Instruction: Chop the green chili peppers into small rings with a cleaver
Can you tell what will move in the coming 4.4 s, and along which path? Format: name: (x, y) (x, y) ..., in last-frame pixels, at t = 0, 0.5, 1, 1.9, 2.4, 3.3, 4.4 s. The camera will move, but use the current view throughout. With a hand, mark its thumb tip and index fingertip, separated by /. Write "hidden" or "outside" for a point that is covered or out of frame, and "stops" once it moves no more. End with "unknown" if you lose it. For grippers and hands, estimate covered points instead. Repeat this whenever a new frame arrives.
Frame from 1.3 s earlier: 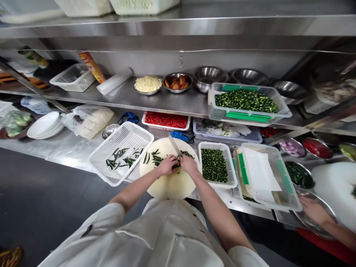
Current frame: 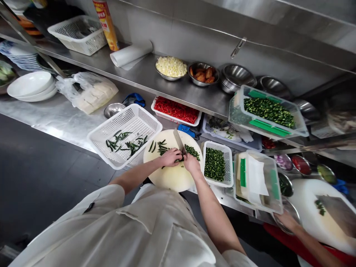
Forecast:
steel cleaver: (180, 142) (179, 141) (177, 143) (175, 144) (187, 148) (188, 148) (181, 143)
bunch of green chili peppers: (178, 159) (177, 158) (174, 160) (171, 161) (171, 159) (181, 158) (177, 159)
left hand: (179, 162)/(181, 160) (177, 162)/(179, 161) (176, 162)/(177, 161) (174, 163)/(175, 162) (172, 155)/(171, 145) (183, 163)/(186, 154) (179, 161)/(180, 160)
right hand: (186, 157)/(186, 158) (184, 157)/(184, 159) (182, 157)/(182, 158) (179, 157)/(178, 159) (190, 160)/(189, 163) (192, 162)/(191, 161) (185, 158)/(185, 159)

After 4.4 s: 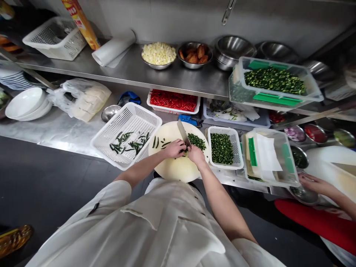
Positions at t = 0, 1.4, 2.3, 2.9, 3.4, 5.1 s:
steel cleaver: (184, 134) (179, 138) (176, 139) (176, 139) (180, 140) (186, 140)
bunch of green chili peppers: (182, 151) (178, 152) (175, 154) (172, 151) (174, 151) (178, 149)
left hand: (184, 153)/(185, 151) (179, 158)/(181, 154) (176, 157)/(177, 156) (166, 145)/(164, 136) (177, 158)/(175, 143) (179, 151)/(182, 143)
right hand: (190, 148)/(190, 149) (185, 152)/(186, 153) (182, 154)/(182, 155) (181, 154)/(181, 155) (186, 153)/(186, 155) (198, 149)/(199, 146)

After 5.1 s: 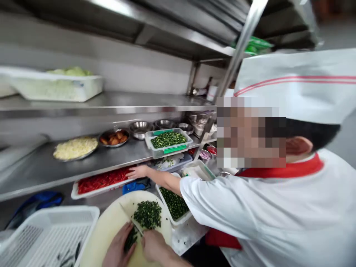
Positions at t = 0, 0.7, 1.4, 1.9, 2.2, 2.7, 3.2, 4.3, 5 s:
steel cleaver: (132, 220) (136, 224) (124, 219) (123, 225) (122, 224) (119, 223) (116, 232) (119, 233) (110, 234)
bunch of green chili peppers: (131, 238) (125, 246) (128, 247) (126, 248) (126, 251) (121, 257) (119, 263) (120, 265) outside
left hand: (133, 241)/(134, 225) (130, 251)/(130, 235) (131, 253)/(131, 247) (129, 253)/(129, 249) (128, 255)/(128, 250) (125, 258)/(127, 253) (122, 264)/(123, 261) outside/(123, 256) outside
right hand: (149, 223)/(150, 218) (149, 240)/(152, 241) (136, 235)/(139, 237) (134, 242)/(137, 242) (133, 243)/(136, 244) (130, 241)/(133, 241) (127, 246)/(131, 248) (131, 249)/(133, 249) (124, 252)/(128, 251)

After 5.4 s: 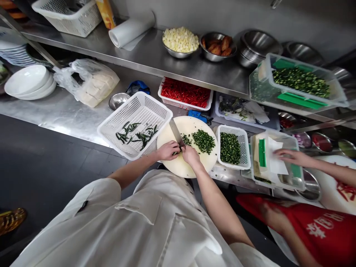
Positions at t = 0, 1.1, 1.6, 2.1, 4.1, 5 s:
steel cleaver: (176, 133) (173, 140) (181, 138) (179, 136) hidden (224, 145)
left hand: (179, 155)/(179, 154) (174, 157)/(174, 157) (181, 154)/(181, 155) (179, 154)/(180, 154) (181, 149)/(184, 147) (210, 139)/(211, 130)
right hand: (184, 149)/(184, 150) (180, 155)/(181, 157) (187, 153)/(187, 155) (184, 149)/(185, 151) unknown

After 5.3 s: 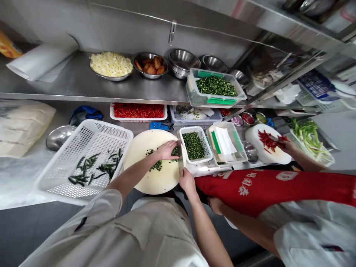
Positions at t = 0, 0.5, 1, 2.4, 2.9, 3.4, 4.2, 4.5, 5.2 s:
steel cleaver: (181, 158) (174, 172) (198, 151) (179, 158) (196, 150) (213, 143) (170, 149) (171, 148) (174, 148)
large pile of chopped green chili rings: (175, 151) (172, 155) (193, 138) (193, 145) (193, 145) hidden hidden hidden hidden
small pile of chopped green chili rings: (155, 162) (155, 162) (155, 162) (164, 154) (167, 143) (198, 144) hidden hidden hidden
handful of whole green chili peppers: hidden hidden hidden hidden hidden hidden (79, 181) (87, 170) (119, 163)
left hand: (178, 158)/(178, 144) (177, 156)/(177, 148) (201, 137)/(200, 133) (169, 158)/(164, 145) (169, 141)/(168, 138) (200, 144)/(201, 144) (72, 185)/(73, 185) (88, 175)/(80, 173) unknown
right hand: (182, 169)/(180, 172) (174, 175)/(176, 180) (196, 159)/(195, 163) (183, 169)/(185, 172) unknown

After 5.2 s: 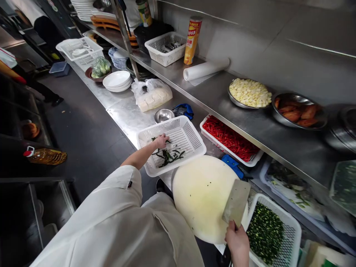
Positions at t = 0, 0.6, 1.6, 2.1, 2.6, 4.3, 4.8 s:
handful of whole green chili peppers: (176, 158) (197, 175) (205, 190) stops
few whole green chili peppers: hidden (171, 157) (175, 157) (174, 156) (175, 157) (212, 198) (212, 198)

